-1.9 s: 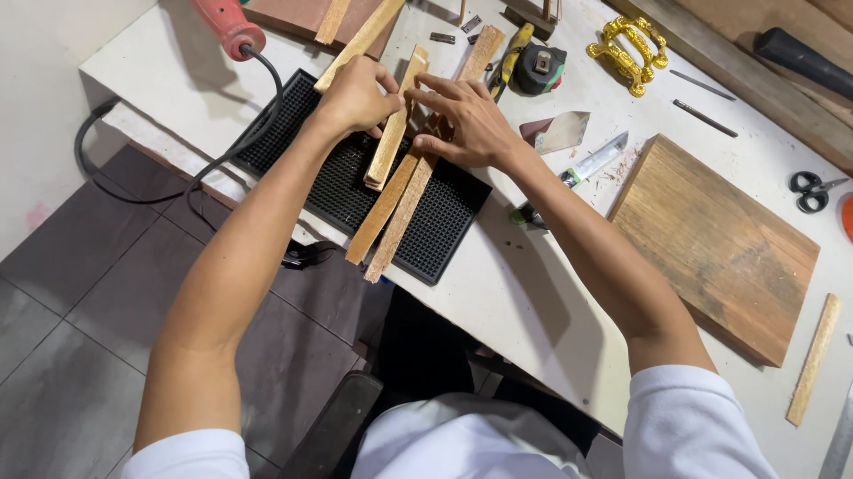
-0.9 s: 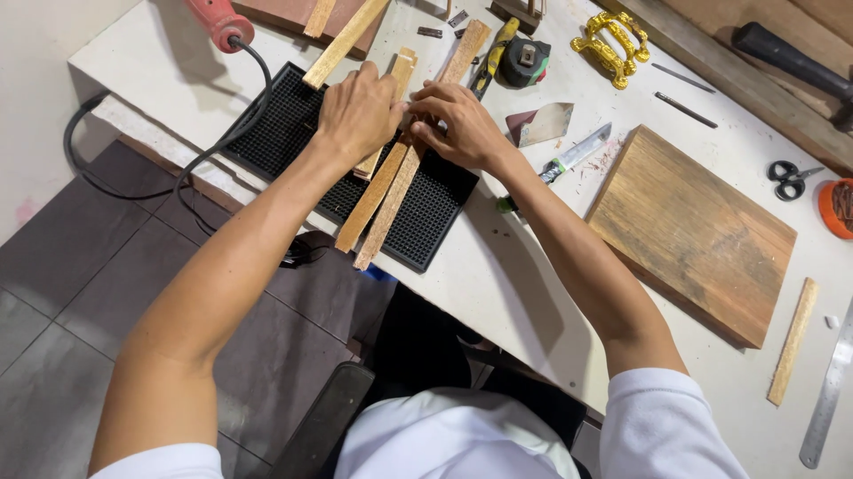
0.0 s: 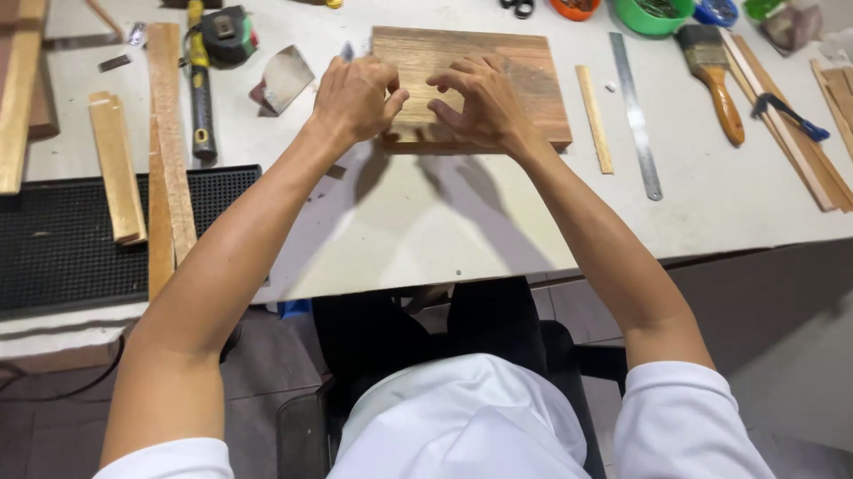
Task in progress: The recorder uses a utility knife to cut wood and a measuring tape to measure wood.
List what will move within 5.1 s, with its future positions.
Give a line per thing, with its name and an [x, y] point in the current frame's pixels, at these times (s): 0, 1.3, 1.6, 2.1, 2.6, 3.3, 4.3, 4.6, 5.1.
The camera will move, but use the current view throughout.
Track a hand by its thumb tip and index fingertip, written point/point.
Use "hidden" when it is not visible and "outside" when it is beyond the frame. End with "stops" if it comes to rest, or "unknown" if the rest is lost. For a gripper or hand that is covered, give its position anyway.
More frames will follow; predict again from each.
long thin wood strip: hidden hidden outside outside outside outside outside outside [592, 10]
left hand: [403, 96]/[387, 96] [600, 96]/[598, 83] [600, 53]/[597, 38] [608, 4]/outside outside outside outside outside [488, 17]/[482, 4]
right hand: [432, 106]/[432, 86] [649, 92]/[656, 72] [646, 56]/[655, 32] outside outside outside outside outside [560, 26]/[571, 0]

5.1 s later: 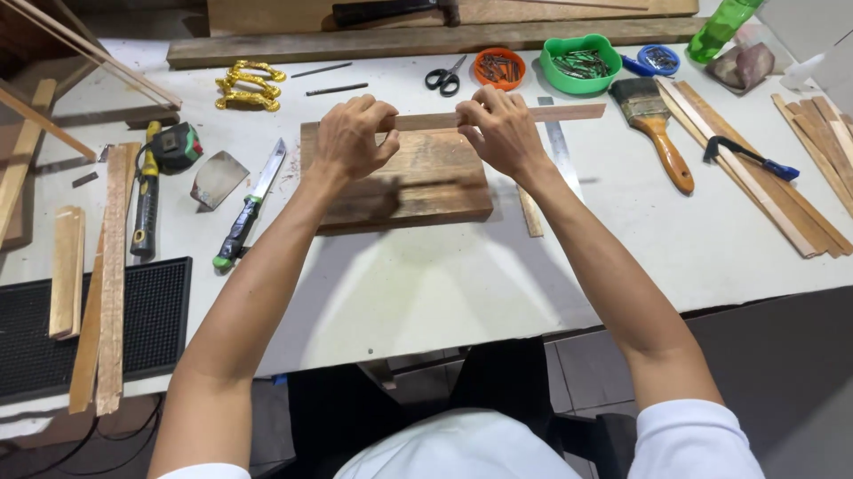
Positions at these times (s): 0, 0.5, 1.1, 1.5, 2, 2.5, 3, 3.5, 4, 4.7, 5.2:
knife with green and black handle: [253, 202] [253, 202] [253, 202] [253, 202] [253, 202] [253, 202] [261, 209] [257, 191] [297, 205] [301, 197] [297, 189]
long thin wood strip: [480, 118] [441, 157] [431, 171] [427, 170] [414, 171] [411, 178] [408, 178] [421, 175] stops
left hand: [394, 131]/[387, 121] [355, 172]/[353, 169] [355, 185]/[357, 183] [330, 191]/[320, 150] [308, 188]/[302, 170] [254, 205]/[245, 192] [265, 216]/[246, 199] [251, 200]/[243, 185] [290, 202]/[288, 185] [290, 197]/[295, 177] [289, 194]/[298, 185]
right hand: [460, 132]/[462, 111] [429, 165]/[429, 160] [421, 179]/[430, 178] [425, 178]/[426, 168] [404, 185]/[402, 159] [289, 198]/[278, 177] [283, 205]/[273, 193] [316, 198]/[318, 180] [314, 184]/[318, 177] [315, 181]/[315, 175] [311, 182]/[312, 175]

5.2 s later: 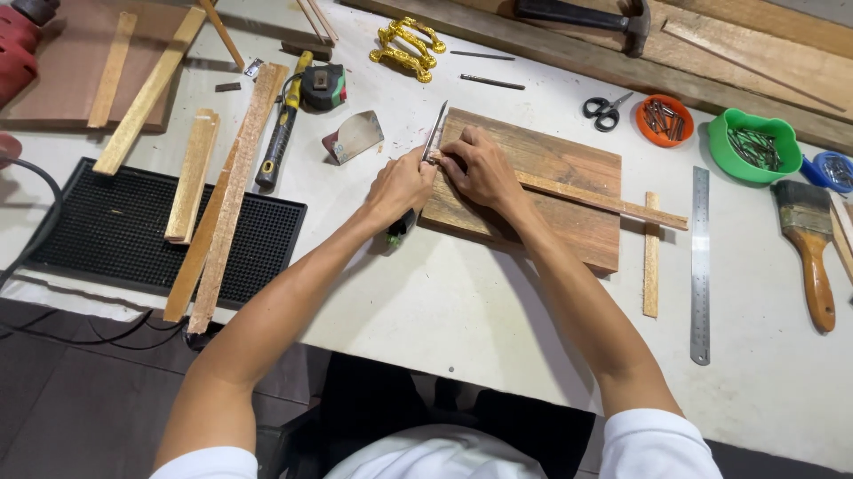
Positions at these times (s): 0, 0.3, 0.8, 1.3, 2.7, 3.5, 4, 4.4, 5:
knife with green and black handle: [425, 162] [426, 167] [424, 162] [422, 182] [426, 177] [431, 172] stops
left hand: [425, 169]/[430, 159] [429, 175]/[422, 147] [429, 160]/[422, 149] [421, 181]/[431, 157] [432, 182]/[427, 156] [442, 169]/[430, 155] [439, 182]/[424, 147] [442, 171]/[430, 156] [442, 172]/[432, 157]

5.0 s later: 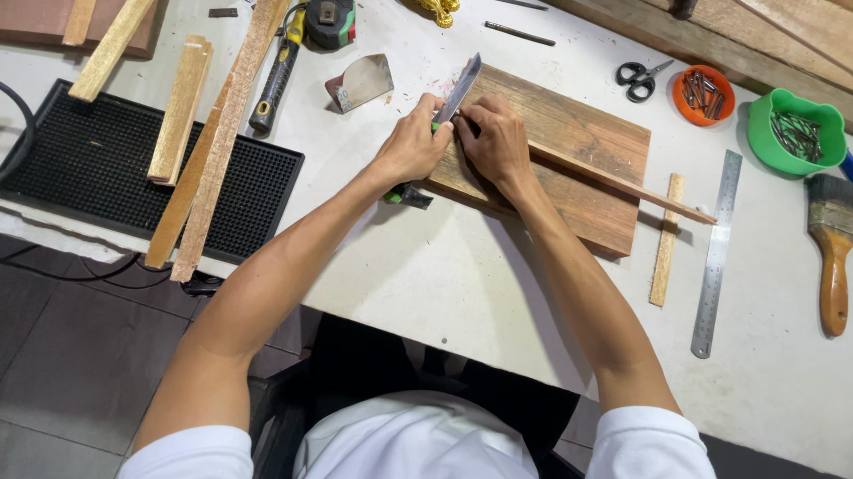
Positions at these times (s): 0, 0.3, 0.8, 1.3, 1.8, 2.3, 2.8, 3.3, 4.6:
left hand: [450, 125]/[440, 108] [443, 120]/[438, 119] [449, 132]/[440, 95] [444, 114]/[434, 87] [448, 123]/[443, 101] [451, 127]/[443, 91] [454, 123]/[444, 100] [447, 116]/[432, 101] [445, 124]/[443, 82]

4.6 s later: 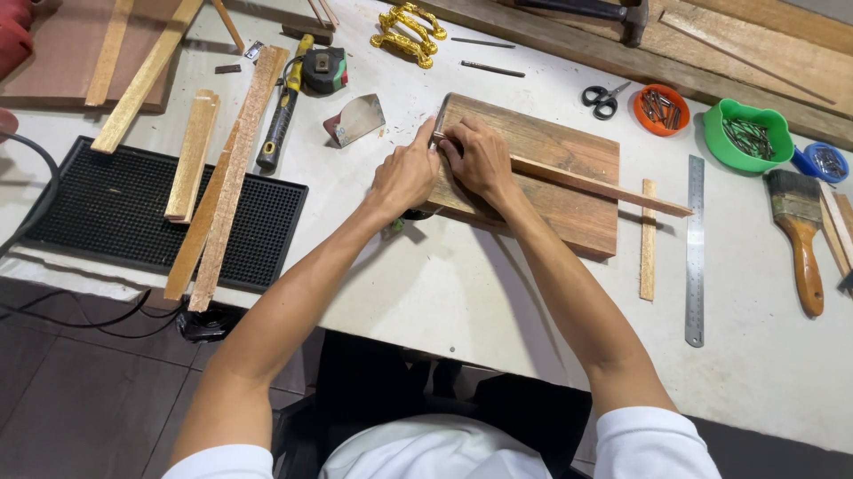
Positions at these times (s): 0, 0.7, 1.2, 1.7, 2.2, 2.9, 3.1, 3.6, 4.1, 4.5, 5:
knife with green and black handle: [424, 157] [423, 157] [408, 153] [424, 169] [395, 159] [403, 167] stops
long thin wood strip: [561, 174] [563, 172] [563, 170] [569, 168] [562, 167] [559, 159] [556, 167] [547, 157] [520, 151] [457, 147] [436, 148]
curled piece of sandpaper: [355, 120] [355, 120] [355, 120] [355, 120] [355, 120] [355, 120] [355, 120] [355, 120] [355, 120] [348, 120] [335, 123]
left hand: [432, 152]/[428, 116] [423, 156]/[421, 123] [413, 153]/[414, 152] [421, 173]/[427, 148] [399, 169]/[400, 140] [483, 155]/[484, 125] [519, 155]/[518, 142] [553, 158]/[539, 157] [525, 152]/[522, 148] [464, 152]/[462, 148] [450, 154]/[445, 149]
right hand: [444, 142]/[450, 138] [443, 140]/[451, 138] [445, 142]/[451, 134] [452, 140]/[462, 137] [446, 146]/[447, 139] [536, 154]/[539, 134] [577, 170]/[584, 148] [597, 176]/[595, 164] [574, 174]/[575, 163] [508, 161]/[507, 159] [492, 160]/[491, 158]

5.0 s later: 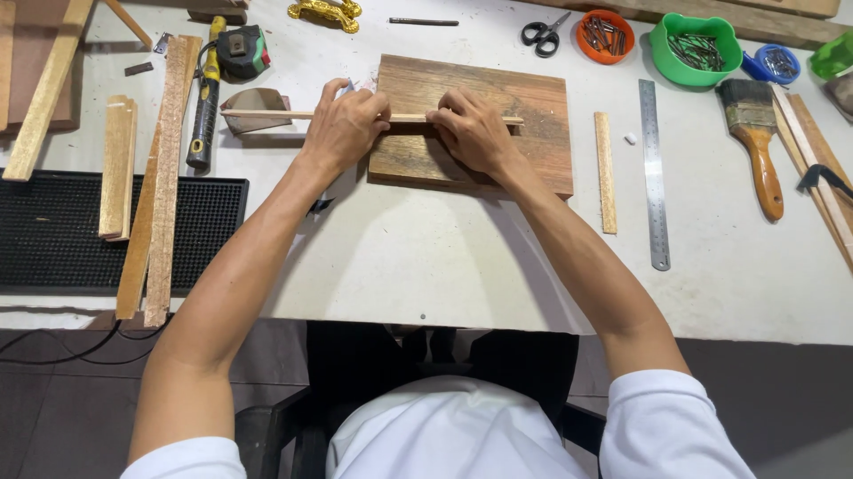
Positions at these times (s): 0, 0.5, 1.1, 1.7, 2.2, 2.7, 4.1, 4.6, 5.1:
long thin wood strip: [373, 117] [378, 110] [466, 114] [476, 133] [474, 137] [475, 142] [499, 136] [507, 149] [509, 145]
left hand: [388, 121]/[382, 117] [391, 121]/[399, 102] [472, 124]/[471, 102] [485, 133]/[475, 122] [460, 120]/[439, 116] [467, 80]/[468, 82] [421, 119]/[414, 122] [377, 139]/[371, 116] [348, 154]/[330, 138]
right hand: [434, 121]/[433, 119] [445, 126]/[445, 116] [518, 110]/[517, 97] [505, 109]/[509, 98] [473, 105]/[478, 91] [461, 111]/[479, 99] [469, 136]/[468, 124] [395, 139]/[392, 114] [377, 127]/[380, 112]

